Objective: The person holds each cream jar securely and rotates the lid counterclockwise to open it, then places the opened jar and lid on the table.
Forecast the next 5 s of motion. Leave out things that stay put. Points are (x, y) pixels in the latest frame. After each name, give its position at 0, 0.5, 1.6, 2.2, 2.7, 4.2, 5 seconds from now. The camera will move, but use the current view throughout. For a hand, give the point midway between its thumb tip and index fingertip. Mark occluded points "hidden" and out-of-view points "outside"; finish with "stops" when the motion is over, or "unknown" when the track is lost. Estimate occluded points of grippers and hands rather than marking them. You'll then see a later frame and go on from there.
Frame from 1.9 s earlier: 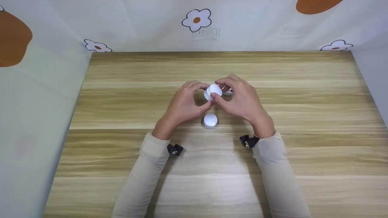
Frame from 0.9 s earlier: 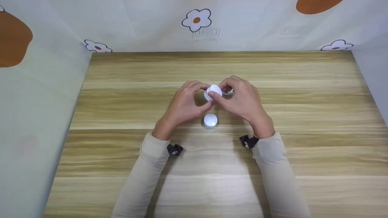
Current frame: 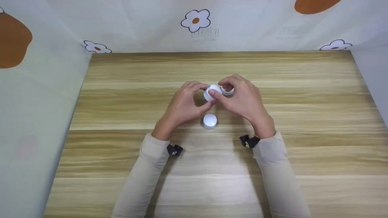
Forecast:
small white cream jar: (209, 96) (209, 96) (208, 97) (209, 97) (209, 97) (209, 88) (217, 75)
round white jar lid: (215, 91) (215, 92) (214, 92) (214, 92) (213, 93) (222, 81) (246, 71)
left hand: (210, 97) (210, 97) (209, 98) (210, 97) (208, 98) (207, 90) (215, 78)
right hand: (212, 92) (212, 94) (210, 95) (212, 93) (211, 95) (218, 82) (244, 73)

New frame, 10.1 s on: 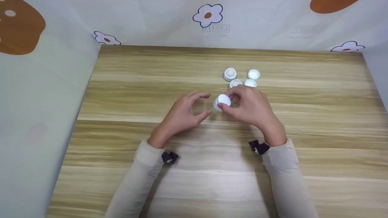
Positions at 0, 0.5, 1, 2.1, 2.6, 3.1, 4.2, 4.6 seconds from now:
small white cream jar: (219, 105) (214, 97) (212, 97) (210, 96) stops
round white jar lid: (224, 101) (218, 94) (217, 93) stops
left hand: (208, 105) (217, 98) (215, 98) (213, 98) stops
right hand: (220, 105) (216, 96) stops

